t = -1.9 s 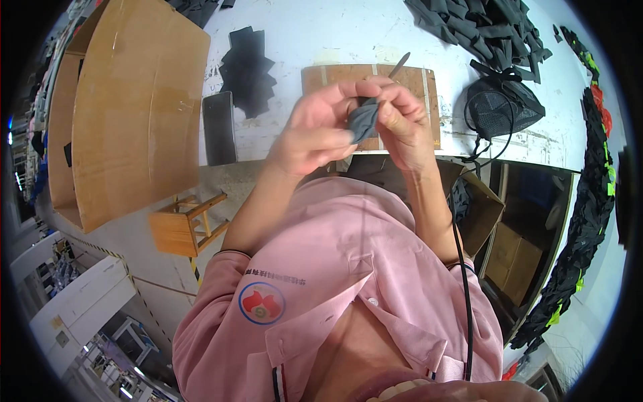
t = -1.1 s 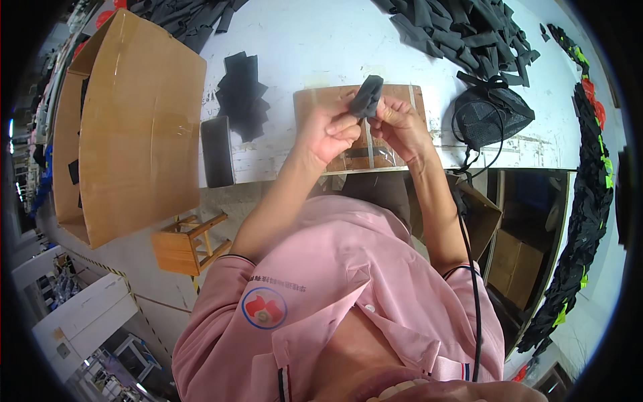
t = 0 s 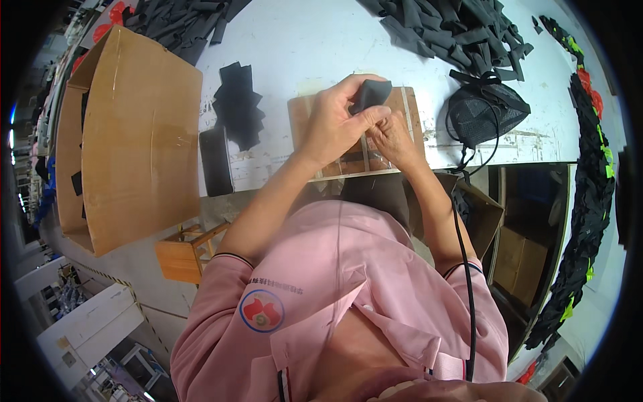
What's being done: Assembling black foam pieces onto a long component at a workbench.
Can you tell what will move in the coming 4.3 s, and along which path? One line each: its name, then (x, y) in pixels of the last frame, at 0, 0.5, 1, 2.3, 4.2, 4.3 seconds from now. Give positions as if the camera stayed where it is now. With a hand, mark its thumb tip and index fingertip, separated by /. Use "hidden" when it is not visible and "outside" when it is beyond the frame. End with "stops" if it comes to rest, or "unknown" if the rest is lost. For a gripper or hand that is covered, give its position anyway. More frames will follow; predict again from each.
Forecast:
black fabric sleeve piece: (372, 94) (348, 94) hidden hidden hidden hidden
black fabric sleeve piece: hidden hidden hidden (332, 116) (346, 139) (344, 137)
left hand: (383, 107)/(384, 99) (318, 76)/(329, 74) (233, 94)/(220, 95) (308, 153)/(307, 137) (336, 131)/(334, 119) (335, 127)/(334, 118)
right hand: (360, 118)/(369, 129) (351, 119)/(370, 132) (437, 66)/(424, 79) (336, 119)/(329, 128) (356, 122)/(354, 127) (357, 118)/(356, 124)

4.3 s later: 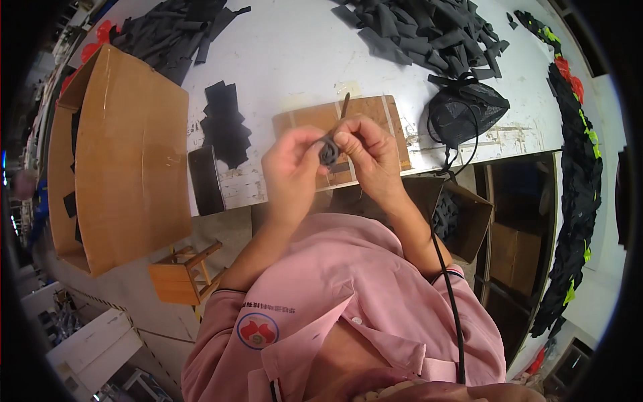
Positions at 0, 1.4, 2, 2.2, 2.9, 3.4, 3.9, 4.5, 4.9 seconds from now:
black fabric sleeve piece: (329, 151) (314, 96) (352, 106) (363, 110) (356, 105) hidden hidden hidden hidden
black fabric sleeve piece: hidden hidden hidden hidden hidden hidden (253, 94) (323, 150) (331, 146)
left hand: (319, 141)/(317, 132) (309, 107)/(314, 97) (363, 108)/(364, 109) (359, 99)/(359, 103) (330, 103)/(338, 104) (226, 108)/(212, 109) (242, 100)/(241, 95) (302, 145)/(300, 143) (329, 153)/(319, 160)
right hand: (339, 131)/(338, 137) (338, 121)/(352, 115) (338, 132)/(353, 146) (340, 129)/(353, 137) (348, 127)/(363, 138) (401, 82)/(382, 101) (331, 163)/(337, 174) (322, 146)/(330, 149) (327, 149)/(338, 147)

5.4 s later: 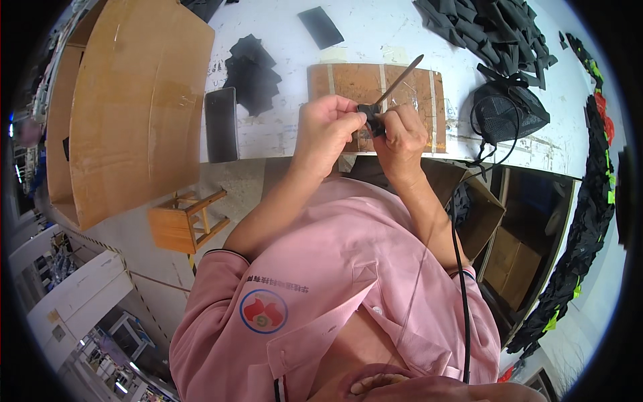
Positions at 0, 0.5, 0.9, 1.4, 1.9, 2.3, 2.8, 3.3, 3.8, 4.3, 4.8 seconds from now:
black fabric sleeve piece: (372, 120) (371, 119) (368, 121) (373, 119) (391, 128) (404, 106) (398, 71) (397, 74) (392, 69) (414, 72) (419, 75)
left hand: (366, 112)/(361, 112) (368, 123)/(365, 117) (366, 127)/(366, 125) (361, 128)/(361, 111) (374, 133)/(389, 110) (394, 108)/(394, 98) (382, 59)/(398, 51) (379, 74)/(387, 72) (381, 72)/(383, 61) (420, 82)/(414, 81) (424, 73)/(415, 72)
right hand: (380, 127)/(384, 123) (383, 128)/(386, 123) (367, 137)/(377, 122) (378, 125)/(377, 121) (403, 111)/(396, 119) (420, 99)/(413, 106) (413, 59)/(410, 81) (403, 68)/(396, 85) (388, 86)/(401, 84) (402, 90)/(403, 91) (391, 94)/(393, 100)

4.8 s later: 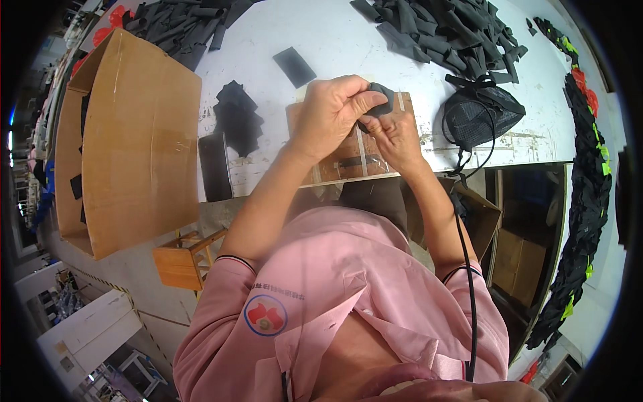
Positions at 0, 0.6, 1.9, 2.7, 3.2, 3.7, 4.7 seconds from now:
black fabric sleeve piece: (380, 100) (350, 100) hidden hidden hidden hidden hidden
black fabric sleeve piece: (294, 67) (294, 67) (302, 62) (330, 130) (325, 126) (312, 139) (314, 144)
left hand: (379, 99)/(373, 99) (322, 85)/(331, 79) (296, 71)/(289, 71) (307, 155)/(309, 152) (305, 156)/(306, 155) (304, 161)/(300, 157) (300, 151)/(295, 129)
right hand: (359, 122)/(363, 127) (353, 119)/(366, 123) (397, 96)/(394, 110) (326, 136)/(322, 138) (319, 139)/(318, 159) (318, 159)/(321, 150) (321, 146)/(322, 157)

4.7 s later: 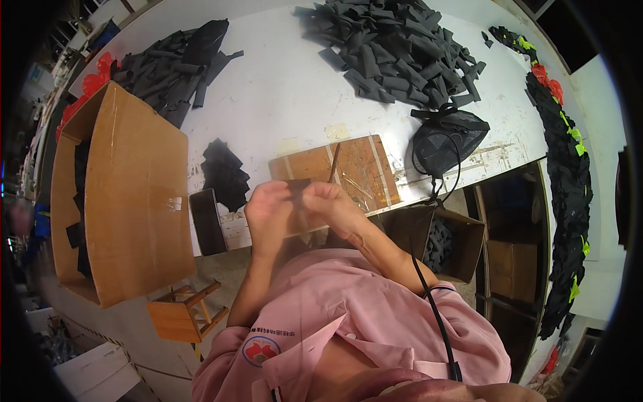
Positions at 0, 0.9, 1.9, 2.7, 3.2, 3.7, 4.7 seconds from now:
black fabric sleeve piece: (297, 195) (328, 139) (332, 157) (350, 139) (336, 148) (415, 35) hidden
small stack of flat black fabric pieces: (225, 174) (225, 174) (225, 174) (225, 174) (225, 174) (225, 174) (256, 167)
left hand: (286, 203)/(279, 183) (310, 136)/(324, 126) (322, 162)/(326, 149) (354, 153)/(355, 147) (317, 138)/(327, 135) (309, 170)/(307, 165) (254, 146)/(245, 145)
right hand: (304, 196)/(306, 206) (345, 132)/(344, 146) (338, 156)/(337, 166) (339, 166)/(344, 171) (333, 165)/(354, 177) (388, 73)/(377, 85) (349, 199)/(349, 211)

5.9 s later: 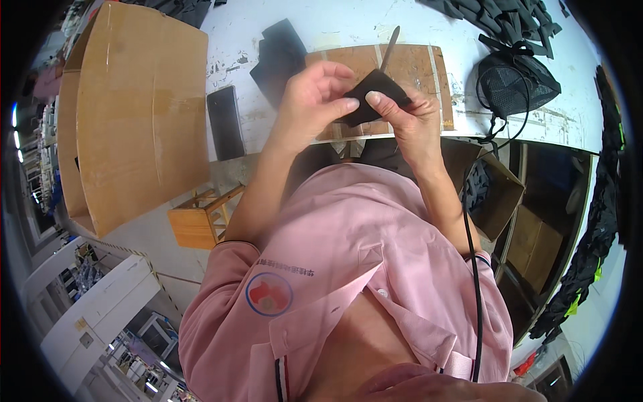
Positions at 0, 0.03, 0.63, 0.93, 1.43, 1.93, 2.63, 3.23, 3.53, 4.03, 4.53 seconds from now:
black fabric sleeve piece: (373, 97) (373, 99) (375, 101) (374, 98) (373, 101) (353, 91) (342, 67) (350, 129) (372, 95) (386, 116) (389, 40)
left hand: (357, 107)/(352, 78) (358, 104)/(351, 77) (361, 91)/(360, 99) (365, 99)/(361, 97) (359, 106)/(357, 98) (331, 97)/(328, 93) (334, 102)/(330, 88) (335, 134)/(344, 97) (363, 110)/(359, 83) (366, 103)/(360, 71) (366, 35)/(373, 25)
right hand: (372, 97)/(370, 97) (371, 97)/(372, 98) (370, 106)/(387, 106) (376, 108)/(391, 107) (379, 115)/(386, 110) (339, 135)/(356, 110) (352, 97)/(351, 95) (361, 103)/(356, 115) (398, 94)/(395, 100) (402, 95)/(400, 104) (406, 29)/(402, 54)

